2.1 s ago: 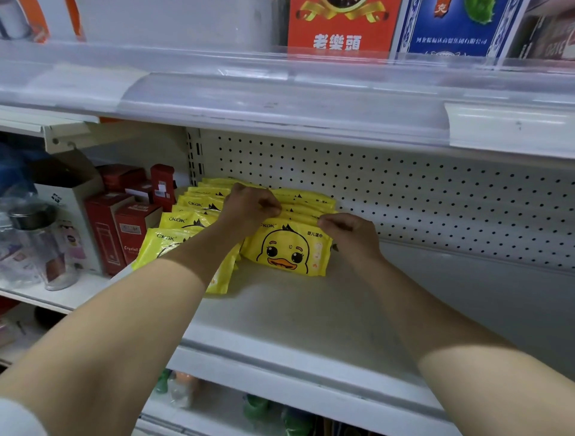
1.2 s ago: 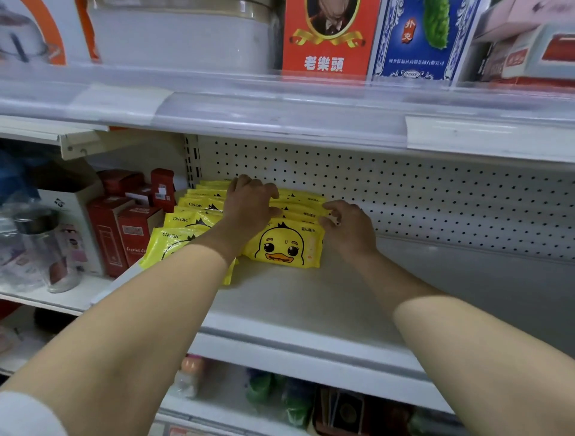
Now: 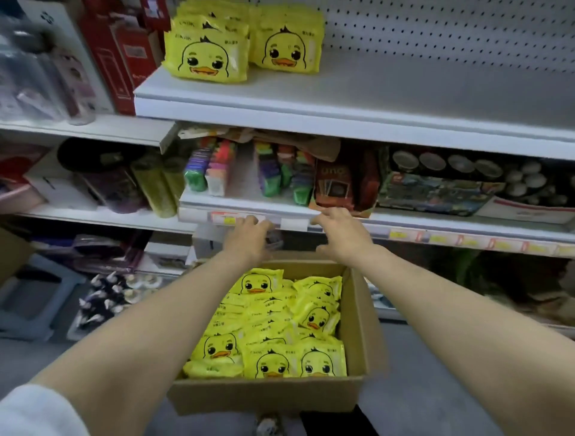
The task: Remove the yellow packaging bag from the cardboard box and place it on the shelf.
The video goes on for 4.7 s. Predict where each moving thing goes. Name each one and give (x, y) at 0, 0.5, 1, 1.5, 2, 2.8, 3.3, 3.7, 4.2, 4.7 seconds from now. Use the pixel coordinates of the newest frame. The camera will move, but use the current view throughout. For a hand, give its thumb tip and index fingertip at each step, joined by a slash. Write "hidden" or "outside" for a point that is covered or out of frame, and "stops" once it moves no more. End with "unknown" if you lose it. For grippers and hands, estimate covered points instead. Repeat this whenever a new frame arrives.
yellow duck wipes pack: (270, 362) (270, 362) (282, 362) (285, 366) (274, 339) (299, 199) (288, 113) (307, 76) (300, 56) (287, 38)
yellow duck wipes pack: (316, 317) (316, 317) (310, 315) (307, 314) (320, 315) (366, 200) (386, 132) (391, 104) (374, 82) (317, 65)
left hand: (270, 255)/(271, 226) (277, 335)/(272, 319) (281, 356)/(277, 341) (280, 364)/(277, 356) (283, 324)/(272, 315) (312, 185)/(288, 191) (288, 125)/(279, 105) (308, 83)/(307, 46) (298, 62)/(303, 29) (288, 32)/(282, 10)
right hand: (319, 248)/(313, 220) (305, 313)/(309, 295) (318, 316)/(324, 299) (314, 309)/(320, 304) (311, 310)/(323, 293) (360, 201)/(367, 183) (385, 133)/(389, 108) (392, 108)/(401, 76) (373, 84)/(383, 55) (316, 66)/(316, 36)

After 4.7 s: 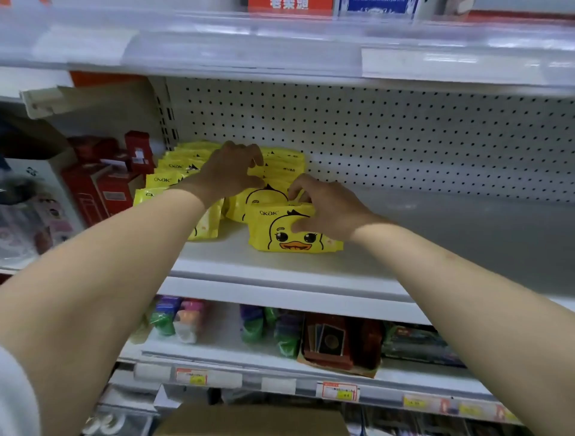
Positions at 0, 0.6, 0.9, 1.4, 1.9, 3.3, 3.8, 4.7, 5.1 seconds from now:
yellow duck wipes pack: (261, 198) (262, 186) (262, 186) (262, 186) (262, 186) hidden hidden hidden hidden
yellow duck wipes pack: (292, 228) (264, 216) stops
left hand: (264, 187)/(259, 166) (241, 174)/(242, 171) (246, 179)/(249, 173) (249, 177)/(253, 180) (255, 181)/(254, 164) outside outside outside outside
right hand: (290, 231)/(291, 200) (284, 183)/(288, 175) (292, 186)/(293, 180) (290, 186)/(292, 188) (301, 186)/(301, 171) outside outside outside outside

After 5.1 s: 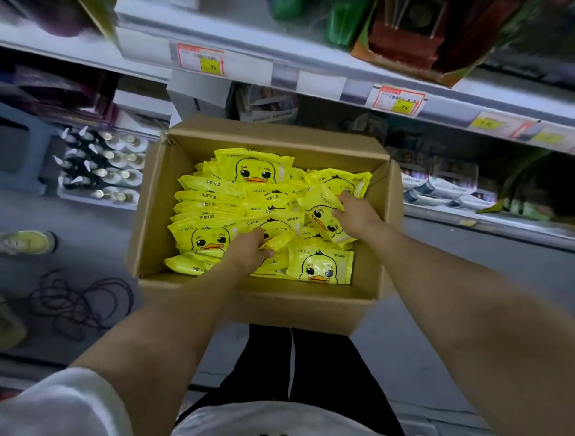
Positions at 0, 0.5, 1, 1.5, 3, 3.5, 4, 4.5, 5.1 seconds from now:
yellow duck wipes pack: (277, 239) (284, 236) (378, 196) outside hidden hidden hidden hidden hidden
yellow duck wipes pack: (325, 214) (355, 202) (478, 147) outside outside stops
left hand: (272, 251)/(261, 244) (301, 218)/(291, 184) (396, 221)/(347, 162) outside unknown
right hand: (334, 209)/(341, 204) (345, 202)/(375, 178) (490, 177)/(517, 107) outside unknown

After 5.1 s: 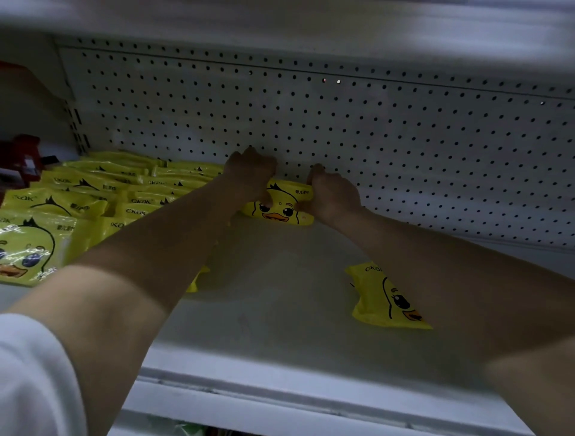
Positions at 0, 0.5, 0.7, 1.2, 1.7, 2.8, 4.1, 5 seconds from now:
yellow duck wipes pack: (279, 203) (281, 198) (296, 205) (306, 202) (306, 202) (306, 202) (306, 202) hidden
yellow duck wipes pack: (386, 298) (386, 298) (386, 298) (401, 288) (388, 254) (340, 243) (283, 206) (301, 230)
left hand: (273, 207)/(267, 172) (269, 197)/(261, 153) (316, 200)/(303, 173) (394, 274)/(379, 262) (371, 236)/(367, 231) (338, 251)/(334, 216) (270, 217)/(260, 173) outside/(271, 376)
right hand: (295, 207)/(314, 185) (303, 204)/(321, 179) (336, 207)/(348, 192) (426, 269)/(422, 267) (424, 248)/(428, 241) (366, 246)/(370, 213) (303, 211)/(318, 172) outside/(381, 351)

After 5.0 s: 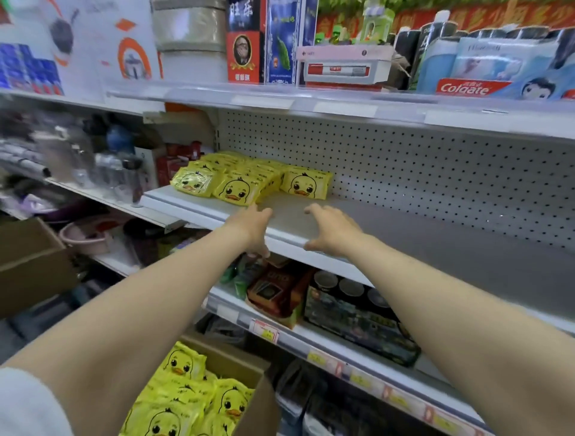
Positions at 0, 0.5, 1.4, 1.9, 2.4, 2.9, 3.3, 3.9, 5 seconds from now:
yellow duck wipes pack: hidden hidden (92, 417) (95, 435) outside outside (132, 424) (253, 373) (308, 197)
yellow duck wipes pack: (164, 423) (164, 423) (164, 423) (159, 424) (156, 427) (157, 429) (205, 406) (327, 357) (360, 208)
left hand: (268, 257)/(270, 213) (190, 320)/(190, 267) (110, 405)/(121, 389) unknown
right hand: (303, 245)/(306, 208) (235, 315)/(231, 279) (170, 391)/(183, 376) (165, 408)/(177, 397) (160, 414)/(170, 407) (165, 422)/(176, 412) (207, 392)/(222, 384) (324, 351)/(336, 340) (360, 206)/(364, 203)

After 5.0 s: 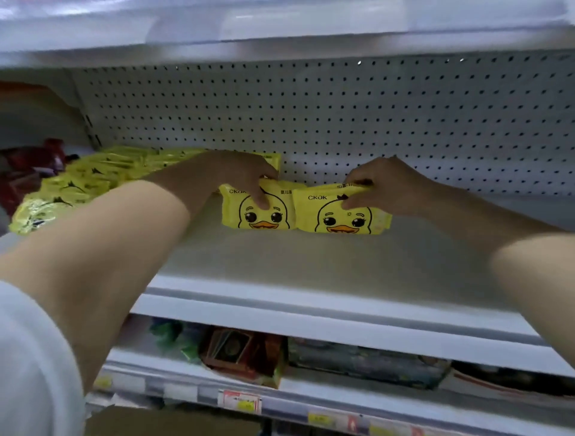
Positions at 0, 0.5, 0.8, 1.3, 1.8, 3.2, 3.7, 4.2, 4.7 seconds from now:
yellow duck wipes pack: (258, 206) (241, 199) (231, 195) (216, 188) (216, 188) hidden hidden hidden hidden
yellow duck wipes pack: (342, 210) (299, 200) (283, 199) (271, 197) (269, 200) (242, 186) stops
right hand: (341, 206)/(346, 199) (296, 196)/(304, 189) (281, 194)/(284, 187) (267, 192)/(273, 167) (270, 184)/(280, 181) (292, 238)/(289, 196) outside/(244, 409) outside outside

